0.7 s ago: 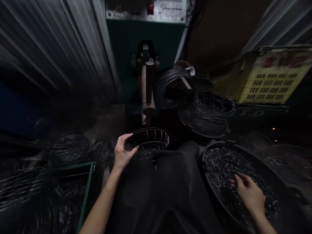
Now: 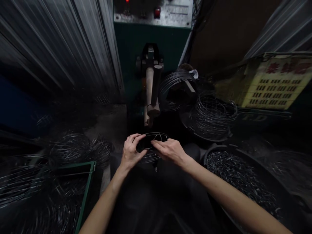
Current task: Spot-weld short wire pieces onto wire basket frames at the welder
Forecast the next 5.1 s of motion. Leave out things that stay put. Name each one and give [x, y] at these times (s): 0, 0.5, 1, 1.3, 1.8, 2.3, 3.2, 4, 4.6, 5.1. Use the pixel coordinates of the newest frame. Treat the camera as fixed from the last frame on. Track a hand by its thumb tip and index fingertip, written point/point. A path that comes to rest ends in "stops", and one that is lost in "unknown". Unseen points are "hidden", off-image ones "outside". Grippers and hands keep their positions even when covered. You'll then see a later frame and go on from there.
round wire basket frame: [151, 147] [153, 142] [153, 140] [153, 139] [152, 136] [152, 136] [151, 136] [153, 137] [152, 134] [151, 134]
left hand: [145, 147]/[145, 136] [147, 143]/[144, 133] [145, 142]/[143, 132] [145, 142]/[143, 132] [144, 138]/[143, 128] [143, 140]/[143, 130] [144, 140]/[143, 130] [145, 141]/[143, 131] [144, 138]/[143, 128] [144, 138]/[143, 128]
right hand: [157, 147]/[152, 141] [156, 143]/[151, 142] [155, 141]/[151, 141] [154, 142]/[151, 140] [153, 138]/[150, 137] [153, 139]/[150, 139] [152, 139]/[149, 139] [155, 141]/[151, 140] stops

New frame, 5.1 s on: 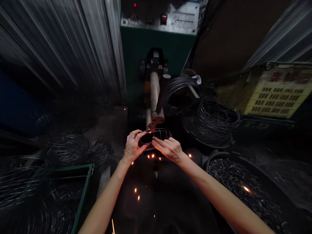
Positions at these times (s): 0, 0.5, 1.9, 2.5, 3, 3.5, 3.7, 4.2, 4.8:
round wire basket frame: [154, 140] [154, 144] [157, 147] [162, 148] [156, 148] [157, 147] [158, 146] [156, 138] [151, 138]
short wire piece: hidden hidden hidden [172, 154] [157, 141] [156, 140] [155, 139] [153, 133] hidden
left hand: [146, 144]/[145, 132] [143, 148]/[141, 136] [148, 150]/[144, 138] [152, 151]/[153, 139] [150, 150]/[150, 138] [150, 150]/[150, 138] [150, 149]/[149, 137] [147, 142]/[148, 132] [139, 146]/[130, 132]
right hand: [158, 144]/[153, 143] [218, 197]/[217, 191] [197, 189]/[191, 183] [175, 156]/[172, 155] [157, 151]/[154, 147] [161, 148]/[155, 146] [160, 148]/[154, 147] [159, 143]/[152, 141] [215, 173]/[213, 169]

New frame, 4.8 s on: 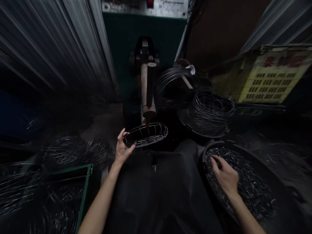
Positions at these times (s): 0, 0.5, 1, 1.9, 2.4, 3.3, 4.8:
round wire basket frame: [146, 135] [148, 142] [147, 144] [151, 143] [150, 144] [150, 139] [151, 140]
left hand: [134, 144]/[123, 130] [135, 152]/[122, 140] [137, 149]/[131, 139] [142, 148]/[141, 137] [143, 147]/[140, 136] [141, 145]/[139, 134] [139, 148]/[136, 136]
right hand: [209, 163]/[208, 159] [220, 192]/[217, 193] [239, 186]/[238, 190] [153, 147]/[147, 139] [154, 144]/[147, 144] [153, 143]/[148, 143] [212, 190]/[214, 193]

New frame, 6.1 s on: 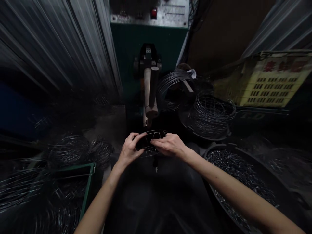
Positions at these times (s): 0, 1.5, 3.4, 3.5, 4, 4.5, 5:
short wire piece: hidden hidden hidden hidden [191, 164] [156, 138] [154, 137]
left hand: [141, 147]/[145, 133] [143, 143]/[144, 131] [144, 150]/[136, 135] [144, 148]/[136, 134] [145, 145]/[144, 133] [148, 147]/[151, 135] [147, 148]/[148, 136]
right hand: [157, 144]/[152, 143] [154, 142]/[151, 140] [241, 185]/[239, 185] [243, 182]/[241, 182] [190, 165]/[188, 163] [159, 146]/[155, 140] [157, 146]/[153, 143]

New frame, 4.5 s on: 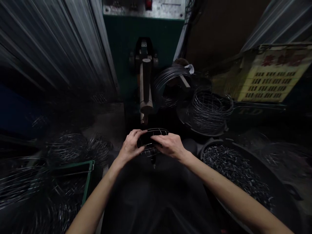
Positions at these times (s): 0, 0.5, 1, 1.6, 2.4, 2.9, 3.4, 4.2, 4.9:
round wire basket frame: [152, 141] [151, 143] [150, 139] [149, 135] [148, 131] [146, 131] [148, 136] [152, 145] [155, 144]
short wire piece: [153, 135] [151, 134] [148, 133] [147, 132] [146, 126] hidden hidden hidden hidden
left hand: [144, 144]/[147, 132] [143, 145]/[144, 132] [140, 143]/[140, 132] [138, 142]/[140, 130] [138, 136]/[139, 125] [136, 139]/[130, 126] unknown
right hand: [155, 143]/[151, 137] [154, 142]/[149, 139] [150, 141]/[147, 139] [151, 139]/[147, 138] [149, 134]/[145, 133] [214, 171]/[214, 170] [220, 187]/[220, 190] [206, 195]/[204, 198] [156, 147]/[152, 143]

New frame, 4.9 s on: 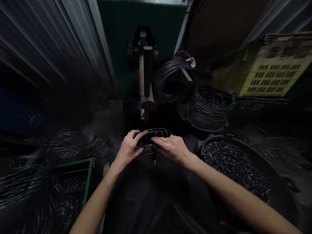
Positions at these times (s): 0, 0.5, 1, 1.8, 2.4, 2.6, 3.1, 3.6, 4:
round wire basket frame: [156, 141] [152, 137] [150, 135] [149, 129] [147, 128] [144, 127] [150, 138] [154, 138] [150, 140]
short wire piece: [154, 136] [150, 132] [148, 130] [147, 125] [147, 124] hidden hidden hidden hidden
short wire piece: hidden hidden hidden hidden hidden hidden hidden [214, 157] [149, 136]
left hand: [140, 146]/[147, 132] [138, 143]/[143, 129] [137, 141]/[141, 128] [137, 135]/[140, 123] [135, 135]/[133, 120] [132, 136]/[122, 123] [138, 144]/[127, 131] [141, 143]/[142, 131] [138, 145]/[143, 131]
right hand: [157, 144]/[152, 140] [154, 139]/[150, 138] [153, 137]/[148, 137] [152, 133]/[146, 133] [156, 134]/[148, 132] [190, 146]/[187, 141] [212, 183]/[210, 185] [213, 163]/[213, 157] [151, 144]/[149, 136]

